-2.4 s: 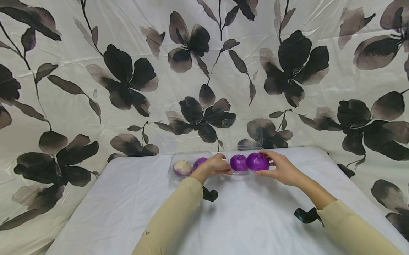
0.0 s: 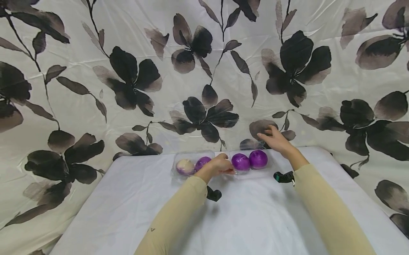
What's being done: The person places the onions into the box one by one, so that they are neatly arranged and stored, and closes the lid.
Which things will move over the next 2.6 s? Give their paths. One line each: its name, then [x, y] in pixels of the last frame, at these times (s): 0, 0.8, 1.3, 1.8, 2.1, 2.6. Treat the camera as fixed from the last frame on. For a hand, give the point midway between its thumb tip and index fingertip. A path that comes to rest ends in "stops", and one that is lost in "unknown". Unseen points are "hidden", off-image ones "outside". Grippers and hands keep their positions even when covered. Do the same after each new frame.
right hand: [257, 129] [266, 136] [267, 149] [266, 156] [267, 159] [268, 162]

